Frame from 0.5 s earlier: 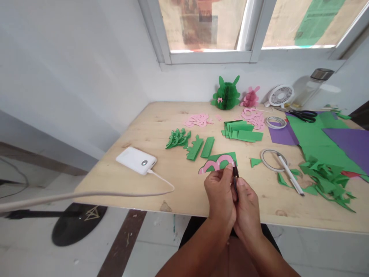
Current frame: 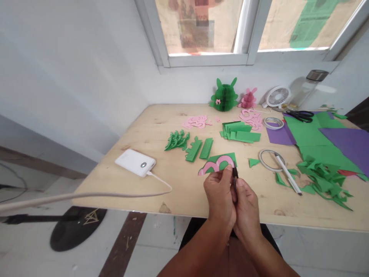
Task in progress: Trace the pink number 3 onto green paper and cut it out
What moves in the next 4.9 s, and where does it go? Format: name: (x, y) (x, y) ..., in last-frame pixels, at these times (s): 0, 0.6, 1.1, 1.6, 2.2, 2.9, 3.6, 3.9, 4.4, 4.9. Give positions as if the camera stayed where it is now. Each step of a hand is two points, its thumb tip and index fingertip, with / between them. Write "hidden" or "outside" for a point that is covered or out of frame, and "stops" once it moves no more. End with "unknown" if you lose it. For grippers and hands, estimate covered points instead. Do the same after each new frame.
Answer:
pink number 3 template with green paper: (220, 162) (221, 163) (222, 164) (222, 164) (221, 164) (223, 165) (223, 166) (223, 166) (226, 172) (231, 180)
small blue-handled snips: (235, 179) (238, 180) (238, 180) (239, 180) (238, 180) (241, 181) (241, 181) (241, 182) (265, 185) (256, 177)
left hand: (233, 164)/(232, 178) (236, 165)/(233, 182) (237, 166)/(234, 181) (237, 168)/(235, 177) (236, 168)/(236, 177) (239, 170)/(237, 178) (238, 170)/(238, 178) (238, 171)/(237, 180) (242, 180)/(239, 184) (253, 192)/(248, 192)
right hand: (238, 179)/(236, 196) (241, 180)/(239, 198) (242, 180)/(241, 200) (243, 181)/(241, 200) (242, 183)/(240, 201) (244, 182)/(237, 196) (244, 182)/(237, 195) (244, 184)/(238, 198) (254, 191)/(252, 186) (242, 185)/(246, 189)

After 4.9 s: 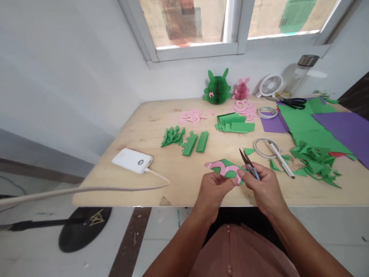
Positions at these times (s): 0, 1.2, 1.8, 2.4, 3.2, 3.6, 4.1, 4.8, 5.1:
left hand: (246, 176)/(242, 178) (245, 176)/(242, 177) (222, 163)/(224, 167) (218, 162)/(221, 167) (217, 163)/(220, 167) (218, 164)/(219, 169) (219, 165)/(220, 170) (219, 165)/(221, 169) (232, 172)/(230, 174)

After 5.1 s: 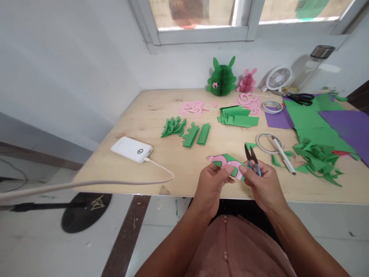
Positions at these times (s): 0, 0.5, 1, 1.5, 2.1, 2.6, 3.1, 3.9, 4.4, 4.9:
pink number 3 template with green paper: (227, 164) (226, 164) (222, 161) (218, 158) stops
small blue-handled snips: (252, 159) (251, 161) (257, 164) (241, 177) (239, 177) (238, 177) (239, 177) (238, 173) (236, 171) (236, 170)
left hand: (235, 165)/(232, 168) (240, 166)/(238, 168) (233, 161)/(230, 164) (230, 158)/(225, 162) (229, 158)/(223, 162) stops
right hand: (237, 169)/(246, 175) (237, 170)/(242, 174) (258, 164)/(247, 169) (244, 180)/(234, 187) (243, 180)/(234, 188) (242, 180)/(233, 189) (243, 179)/(232, 188) (241, 174)/(231, 183) (239, 172)/(229, 179) (238, 172)/(229, 179)

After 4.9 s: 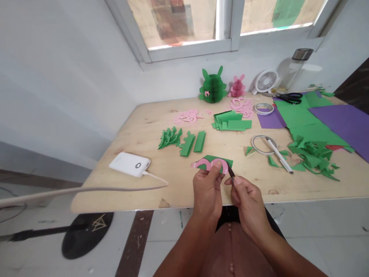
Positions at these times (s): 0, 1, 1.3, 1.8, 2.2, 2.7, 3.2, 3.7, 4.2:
left hand: (222, 162)/(216, 169) (222, 162)/(217, 165) (222, 162)/(217, 165) (223, 162)/(218, 165) (223, 163)/(218, 165) (226, 164)/(221, 167) (226, 164)/(222, 166) (226, 164)/(223, 167) (228, 163)/(224, 167)

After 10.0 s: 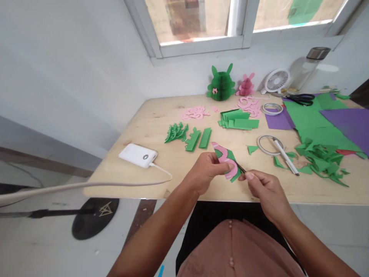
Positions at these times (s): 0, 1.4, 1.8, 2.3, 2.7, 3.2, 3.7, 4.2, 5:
pink number 3 template with green paper: (227, 158) (228, 160) (228, 160) (228, 159) (228, 159) (225, 162) (236, 170) (236, 170) (233, 167)
small blue-handled snips: (243, 170) (244, 171) (244, 171) (245, 171) (259, 167) (290, 192) (248, 165) (248, 166) (245, 162)
green paper offcut: hidden hidden hidden (245, 174) (248, 158) hidden hidden hidden hidden
left hand: (239, 166)/(232, 170) (240, 168)/(231, 171) (240, 169)/(233, 172) (240, 169)/(233, 171) (240, 169)/(235, 171) (235, 169)/(224, 172) (248, 178)/(244, 177) (249, 179)/(246, 175) (235, 166)/(234, 172)
right hand: (245, 173)/(237, 182) (245, 174)/(241, 183) (246, 173)/(242, 183) (247, 173)/(245, 184) (253, 172)/(249, 174) (278, 191)/(278, 192) (236, 171)/(237, 173) (235, 170)/(243, 176) (234, 169)/(243, 173)

